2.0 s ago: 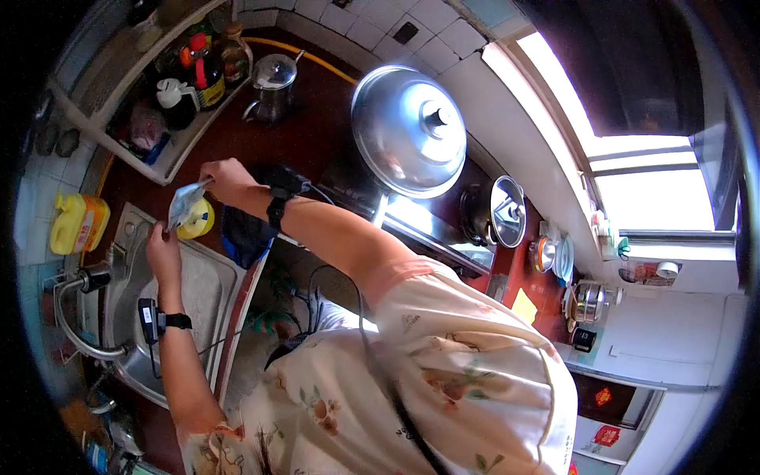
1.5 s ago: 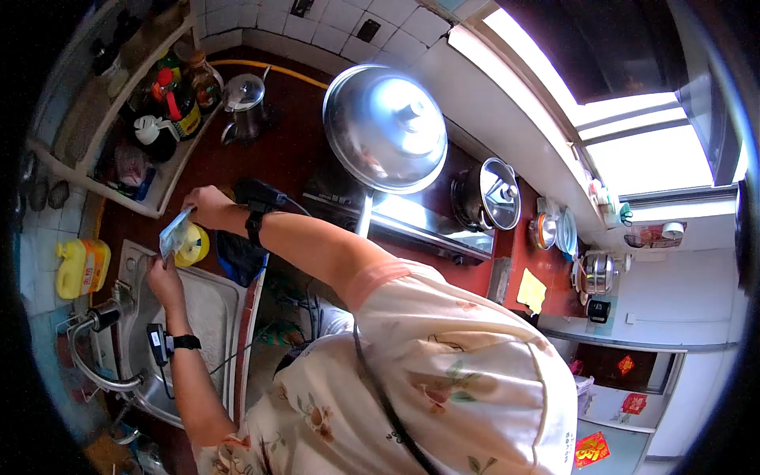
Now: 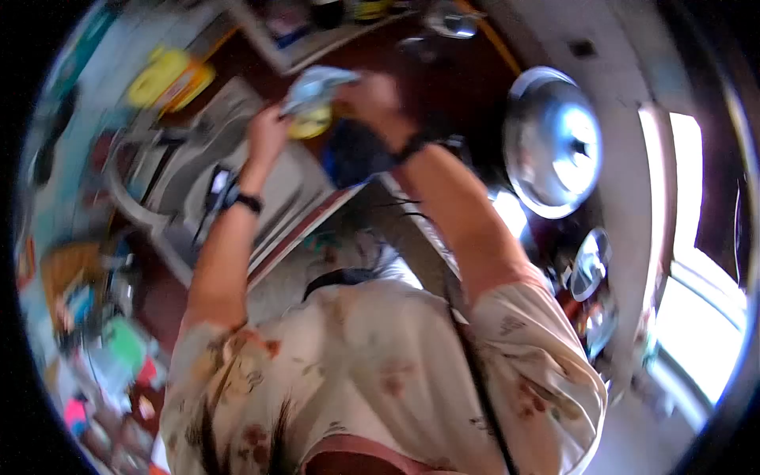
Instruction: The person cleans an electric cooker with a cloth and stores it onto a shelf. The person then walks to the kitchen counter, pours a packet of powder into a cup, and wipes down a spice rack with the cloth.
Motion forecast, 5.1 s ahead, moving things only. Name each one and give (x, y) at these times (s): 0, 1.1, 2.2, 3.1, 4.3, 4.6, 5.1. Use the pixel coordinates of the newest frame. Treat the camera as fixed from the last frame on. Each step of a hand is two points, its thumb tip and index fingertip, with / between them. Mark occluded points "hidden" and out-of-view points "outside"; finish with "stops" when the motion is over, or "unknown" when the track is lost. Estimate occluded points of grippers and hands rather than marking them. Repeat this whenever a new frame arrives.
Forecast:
light blue plastic powder packet: (316, 87) (296, 87) (281, 85) (252, 93) (242, 119) (233, 147) (230, 185)
translucent yellow lid: hidden (337, 106) (344, 101) (312, 105) (350, 86) (287, 117) (293, 117)
left hand: (292, 116)/(286, 112) (273, 114)/(265, 115) (272, 118)/(267, 117) (257, 136)/(255, 132) (259, 153)/(262, 153) (255, 177)/(259, 180) (251, 213)/(255, 219)
right hand: (339, 93)/(345, 87) (329, 98)/(336, 83) (342, 120)/(351, 81) (312, 125)/(324, 111) (338, 106)/(363, 65) (292, 139)/(290, 86) (292, 136)/(291, 86)

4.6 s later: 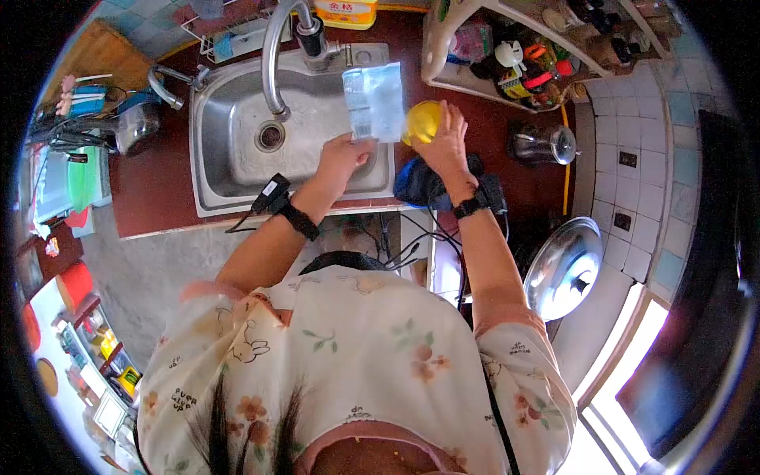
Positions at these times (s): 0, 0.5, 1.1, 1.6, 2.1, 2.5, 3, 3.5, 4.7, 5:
light blue plastic powder packet: (374, 102) (343, 127) (211, 180) (146, 303) (212, 396) (222, 429) (225, 456) (217, 470) hidden hidden
translucent yellow lid: (425, 119) (427, 122) (454, 125) stops
yellow seasoning cup: (420, 128) (424, 130) (450, 130) stops
left hand: (372, 141)/(370, 146) (341, 165)/(339, 172) (229, 206)/(233, 210) (162, 301)/(168, 303) (220, 391)/(224, 390) (225, 423)/(227, 421) (227, 452)/(227, 449) (218, 468)/(218, 466) (207, 464)/(206, 462) (192, 449)/(192, 449)
right hand: (414, 138)/(450, 102) (413, 134)/(449, 101) (449, 157)/(471, 152) (239, 233)/(238, 218) (207, 287)/(202, 279) (192, 315)/(189, 309) (166, 329)/(165, 326) (159, 374)/(161, 372) (195, 411)/(196, 410) (227, 402)/(228, 400)

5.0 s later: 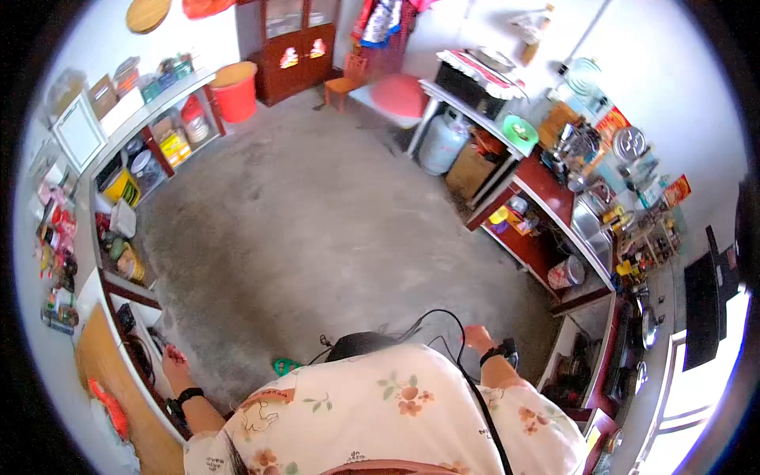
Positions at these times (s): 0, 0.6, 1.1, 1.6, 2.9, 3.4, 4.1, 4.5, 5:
dark cloth with blue trim: (617, 280) (617, 280) (617, 280) (617, 280) (652, 254) (651, 243) (653, 231) (647, 226) (647, 227)
left hand: (164, 346)/(169, 346) (427, 209)/(425, 211) (585, 232)/(585, 236) (610, 239)/(609, 242) (644, 243)/(643, 245) (650, 237)/(649, 237) stops
right hand: (463, 339)/(465, 339) (527, 349)/(525, 348) (598, 308)/(596, 305) (611, 278)/(610, 276) (653, 253)/(656, 253) (650, 247)/(653, 242) (652, 231)/(655, 228) (646, 227)/(648, 226) (645, 229)/(645, 228)

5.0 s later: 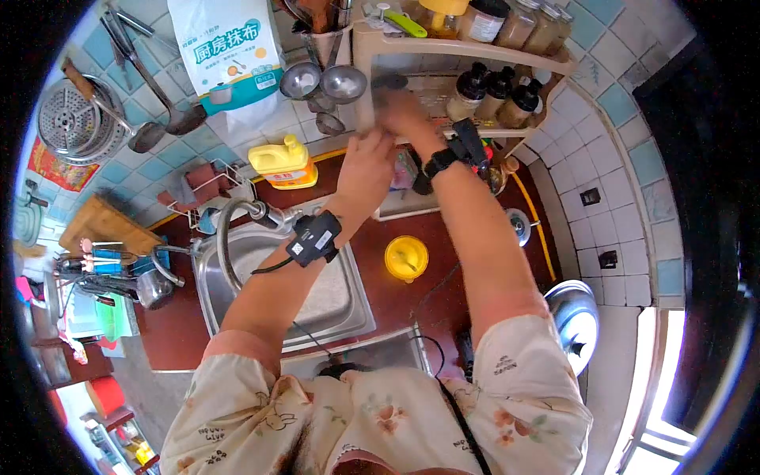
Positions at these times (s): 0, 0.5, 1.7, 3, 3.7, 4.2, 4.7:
dark cloth with blue trim: (389, 88) (391, 102) (508, 140) (523, 139) (487, 129) (480, 109) (463, 85)
spice bottle with black cap: (465, 93) (465, 93) (465, 93) (404, 83) (411, 85) stops
left hand: (387, 166)/(393, 150) (389, 163)/(391, 146) (389, 164)/(392, 151) (430, 97)/(399, 77) (429, 105)/(398, 92) (427, 103)/(391, 89) (435, 105)/(394, 90)
right hand: (383, 107)/(385, 100) (393, 117)/(388, 107) (512, 148)/(516, 126) (528, 138)/(538, 125) (487, 122)/(504, 112) (482, 106)/(498, 88) (458, 98)/(478, 82)

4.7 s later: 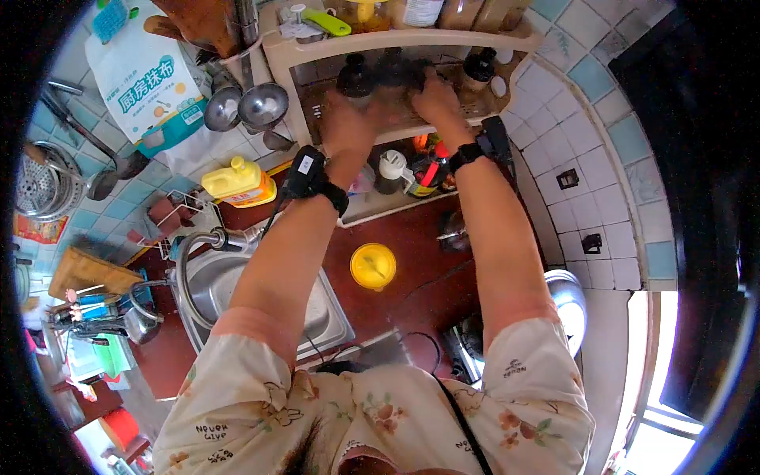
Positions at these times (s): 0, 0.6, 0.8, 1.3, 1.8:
dark cloth with blue trim: (412, 75) (426, 92) (454, 104) (451, 116) (445, 76)
spice bottle with black cap: (476, 74) (476, 74) (479, 65) (425, 70) (425, 70)
right hand: (408, 90)/(429, 69) (434, 94)/(445, 81) (464, 91)/(485, 80) (462, 102)/(472, 86) (441, 89)/(452, 78)

